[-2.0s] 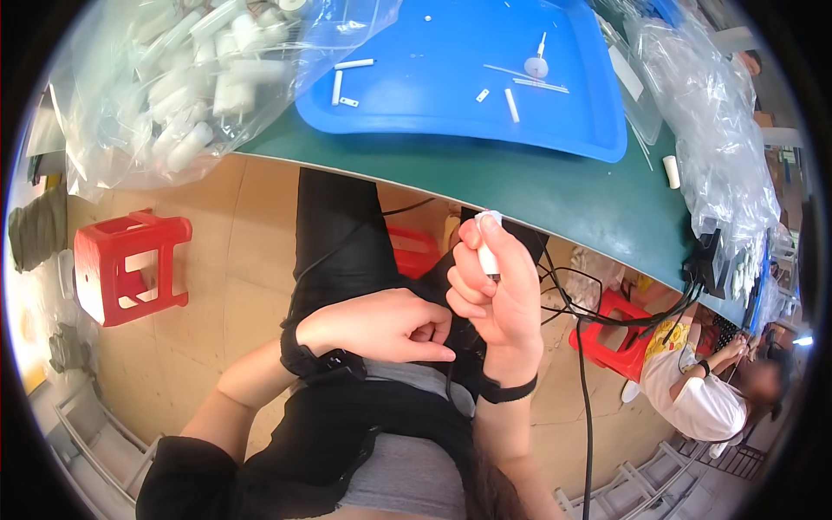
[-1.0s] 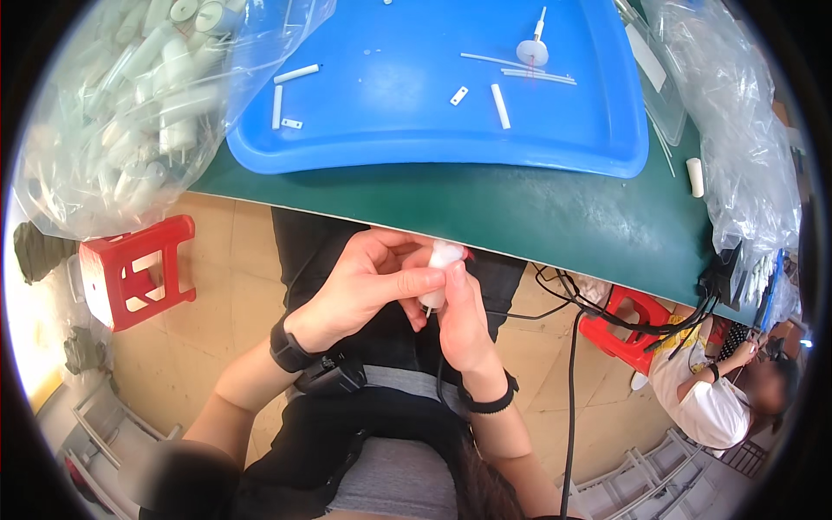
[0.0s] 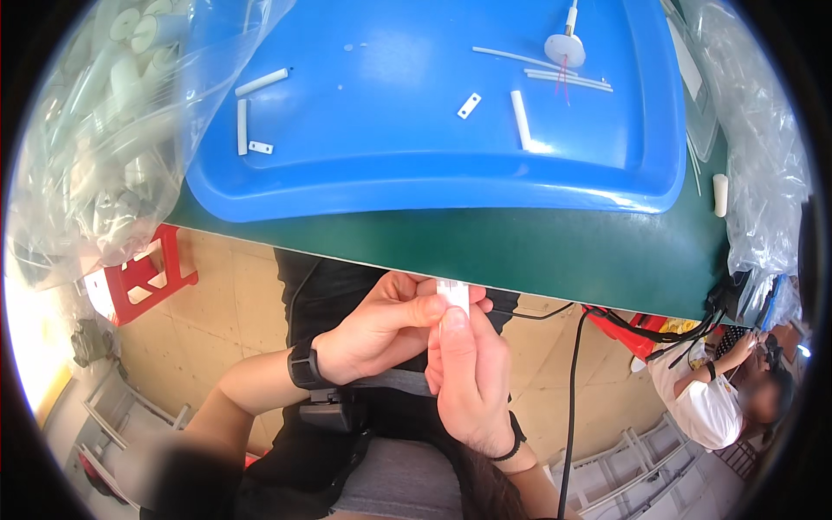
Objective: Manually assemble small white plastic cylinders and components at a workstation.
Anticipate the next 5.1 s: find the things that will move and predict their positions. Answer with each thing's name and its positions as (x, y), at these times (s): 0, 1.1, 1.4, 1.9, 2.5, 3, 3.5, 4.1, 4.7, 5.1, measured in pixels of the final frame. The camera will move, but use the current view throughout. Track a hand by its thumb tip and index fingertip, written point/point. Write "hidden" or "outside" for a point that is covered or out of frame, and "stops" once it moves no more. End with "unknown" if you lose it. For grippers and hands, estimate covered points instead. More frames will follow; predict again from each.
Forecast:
white cylinder assembly in clear sleeve: (452, 299) (433, 292) (427, 303) (482, 346) (514, 329) (466, 377) hidden hidden hidden hidden
thin white rod with round cap: (567, 39) (567, 39) (567, 39) (567, 39) (567, 39) (567, 39) (567, 39) outside hidden outside
left hand: (436, 304)/(470, 277) (444, 297)/(421, 287) (435, 282)/(416, 287) (471, 366)/(435, 361) (434, 335)/(403, 319) (411, 339)/(373, 311) unknown
right hand: (463, 310)/(433, 337) (465, 297)/(390, 308) (467, 304)/(392, 332) (548, 332)/(424, 359) (617, 283)/(493, 365) (571, 452)/(368, 409) (651, 94)/(633, 33) outside unknown

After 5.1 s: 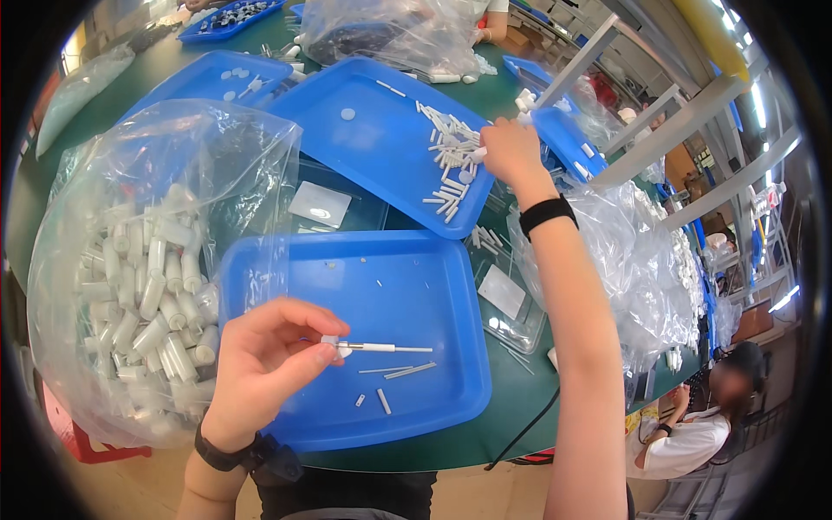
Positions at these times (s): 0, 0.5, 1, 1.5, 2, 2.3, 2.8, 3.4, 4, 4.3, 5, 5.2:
thin white rod with round cap: (369, 347) (353, 335) (354, 333) (358, 336) (369, 340) (361, 343) (358, 340) (368, 335) (352, 349) (353, 361) (369, 367) (378, 346)
white cylinder with cap and protruding rod: (478, 153) (414, 314) (359, 356) stops
thin white rod with round cap: hidden hidden hidden (468, 206) (394, 380) stops
white slit cylinder: hidden hidden hidden hidden hidden hidden hidden hidden hidden (488, 127) (486, 108) (500, 93)
left hand: (328, 353)/(333, 329) (302, 341)/(310, 320) (302, 338)/(309, 320) (301, 339)/(309, 321) (310, 342)/(321, 323) (304, 345)/(315, 326) (300, 340)/(311, 324) (306, 337)/(320, 317) (301, 344)/(309, 327) (303, 355)/(310, 338) (313, 366)/(324, 343) (319, 348)/(328, 324)
right hand: (492, 153)/(488, 136) (423, 325)/(418, 303) (447, 137)/(442, 132) (477, 207)/(469, 197) (497, 153)/(493, 152) (481, 154)/(477, 153) (428, 253)/(429, 243) (511, 182)/(520, 170) (496, 177)/(505, 176) (502, 157)/(514, 166) (482, 112)/(497, 118) (499, 88)/(510, 102)

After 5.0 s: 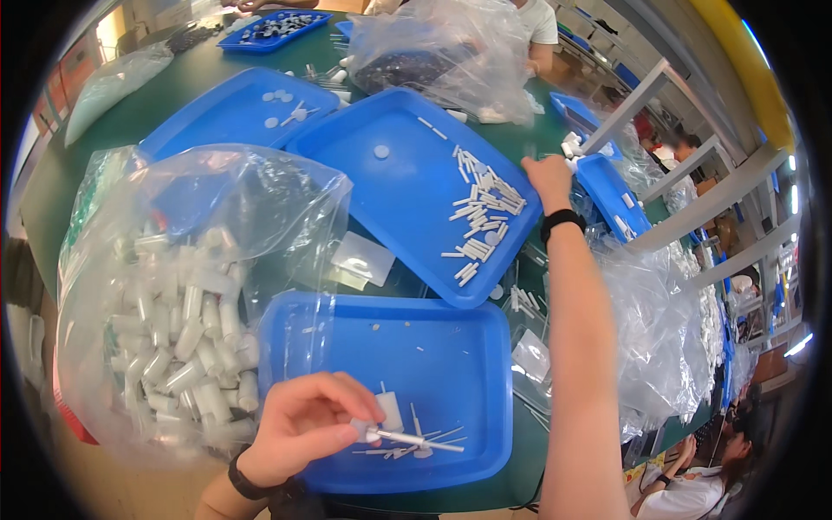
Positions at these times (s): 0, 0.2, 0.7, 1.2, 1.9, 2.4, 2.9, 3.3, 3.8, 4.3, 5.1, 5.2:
thin white rod with round cap: (403, 438) (413, 422) (388, 402) (411, 487) (413, 494) (406, 500) (397, 508) (371, 501) (358, 506) (368, 510) outside outside
white slit cylinder: (530, 155) (552, 156) (462, 421) (475, 488) (459, 494) (441, 505) (423, 507) (399, 502) (389, 505) (399, 507) outside outside
clear plastic tube: hidden (549, 131) (428, 417) (466, 434) (466, 434) (466, 434) (466, 434) (466, 434) (444, 517) outside outside outside
left hand: (352, 433)/(364, 415) (359, 419)/(368, 399) (331, 406)/(343, 380) (369, 488)/(374, 475) (386, 491)/(391, 475) (392, 497)/(394, 483) outside/(403, 501) (383, 514)/(387, 498) (382, 516)/(370, 504) (389, 515)/(385, 508) outside outside
right hand: (525, 158)/(540, 164) (550, 148)/(558, 160) (449, 433)/(454, 417) (476, 496)/(482, 470) (465, 495)/(466, 482) (436, 519)/(445, 495) (429, 500)/(427, 492) (454, 460)/(472, 422) (452, 504)/(477, 487) (429, 518)/(446, 507) outside outside

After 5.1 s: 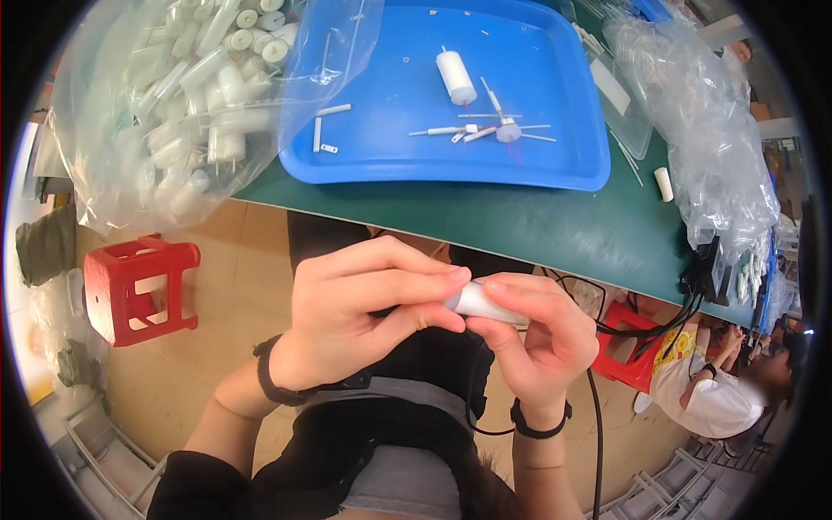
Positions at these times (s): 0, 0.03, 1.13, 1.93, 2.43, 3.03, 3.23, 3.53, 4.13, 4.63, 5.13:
thin white rod with round cap: (454, 299) (450, 304) (440, 281) (473, 269) (478, 266) (484, 273) (481, 271) (463, 273) (370, 223) hidden hidden
thin white rod with round cap: (499, 112) (499, 112) (499, 112) (499, 112) (499, 112) (499, 112) (499, 112) (499, 112) (499, 112) (499, 112) (549, 94)
white slit cylinder: (489, 303) (486, 308) (458, 296) (465, 287) (473, 292) (479, 294) (472, 293) (480, 300) (415, 235) outside hidden
clear plastic tube: (502, 305) (499, 311) (467, 302) (464, 282) (470, 291) (477, 289) (472, 287) (489, 296) (412, 221) outside hidden
left hand: (437, 311)/(460, 282) (436, 316)/(458, 288) (442, 308)/(452, 259) (463, 277)/(480, 276) (470, 270)/(490, 276) (465, 288)/(479, 275) (464, 282)/(479, 276) (465, 318)/(473, 248) (407, 273)/(358, 144) (166, 8)/outside outside
right hand: (469, 316)/(488, 290) (468, 320)/(486, 294) (455, 309)/(462, 288) (472, 286)/(438, 288) (495, 275)/(453, 295) (507, 281)/(456, 295) (496, 284)/(448, 296) (454, 303)/(486, 278) (456, 274)/(460, 238) (528, 138)/(519, 111) (545, 121)/(547, 109)

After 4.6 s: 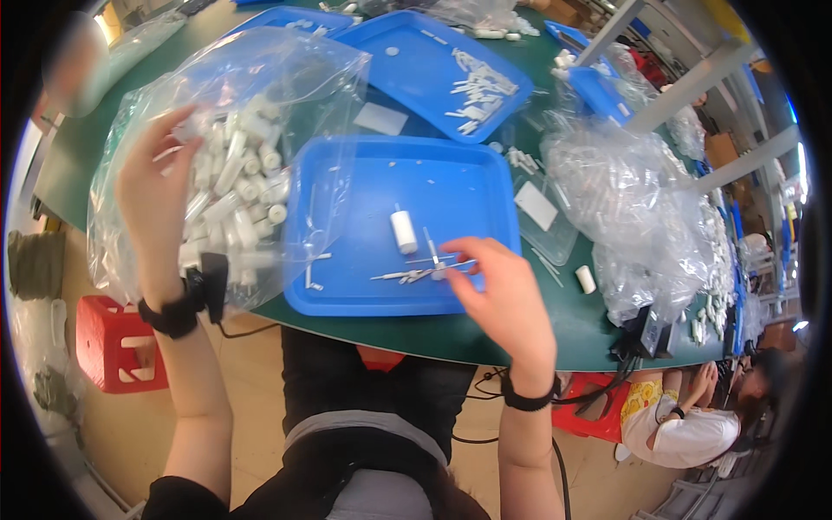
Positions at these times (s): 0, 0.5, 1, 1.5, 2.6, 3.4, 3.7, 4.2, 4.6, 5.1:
thin white rod with round cap: (433, 256) (472, 240) (452, 262) (440, 257) (440, 257) (454, 266) (457, 272) (462, 266) (454, 250) (420, 256)
clear plastic tube: hidden hidden hidden hidden hidden hidden (559, 120) (561, 179) (555, 268) (540, 258)
left hand: (192, 144)/(185, 107) (256, 145)/(225, 92) (449, 272)/(458, 242) (419, 241)/(422, 224) (423, 265)/(431, 244) (431, 272)/(441, 246) (433, 275)/(442, 251) (437, 261)/(446, 239) (429, 241)/(441, 219) (397, 250)/(403, 230)
right hand: (454, 278)/(449, 257) (467, 264)/(471, 251) (484, 276)/(479, 267) (561, 73)/(573, 73) (607, 121)/(612, 124) (600, 117)/(605, 117) (563, 127)/(571, 121) (603, 85)/(606, 79) (542, 263)/(544, 254) (529, 243)/(526, 235)

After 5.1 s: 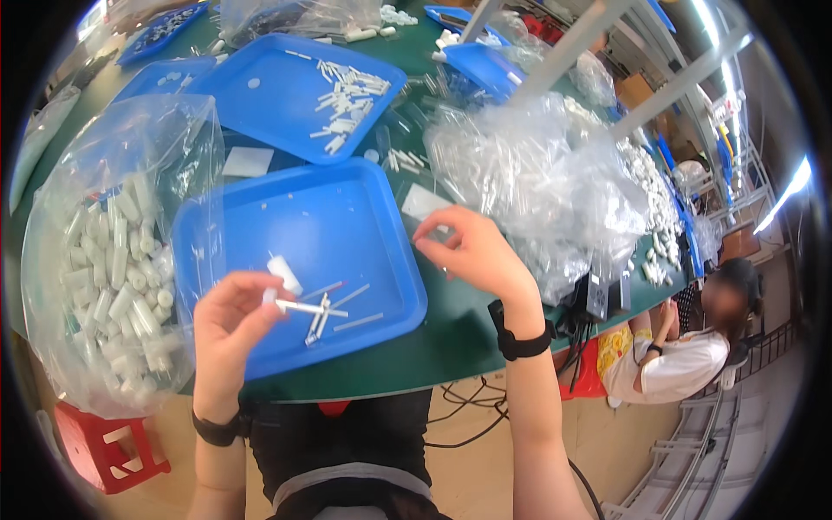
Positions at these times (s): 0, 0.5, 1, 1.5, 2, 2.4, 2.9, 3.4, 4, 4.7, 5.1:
thin white rod with round cap: (303, 305) (309, 343) (314, 340) (319, 336) (325, 333) (276, 302) (315, 393) (322, 396) (324, 384) (317, 396) (313, 396)
clear plastic tube: (445, 264) hidden hidden hidden hidden (422, 290) hidden hidden hidden (393, 390) (388, 399)
white slit cylinder: hidden (435, 49) (435, 49) (436, 47) (411, 24) (321, 274) (379, 386) (388, 389) (379, 395) (364, 390) (353, 395)
left hand: (275, 308)/(278, 284) (289, 351)/(288, 327) (294, 364)/(293, 337) (293, 352)/(293, 327) (307, 342)/(307, 321) (257, 327)/(241, 291) (291, 410)/(282, 387) (301, 411)/(290, 394) (303, 388)/(306, 369) (318, 411)/(306, 376) (317, 409)/(310, 380)
right hand: (428, 252)/(424, 243) (474, 99)/(469, 102) (492, 75)/(504, 76) (449, 56)/(447, 55) (436, 41)/(446, 34) (360, 294)/(347, 250) (380, 395)/(367, 361) (382, 399)/(370, 368) (370, 402)/(348, 382) (365, 403)/(377, 363) (355, 413)/(360, 379)

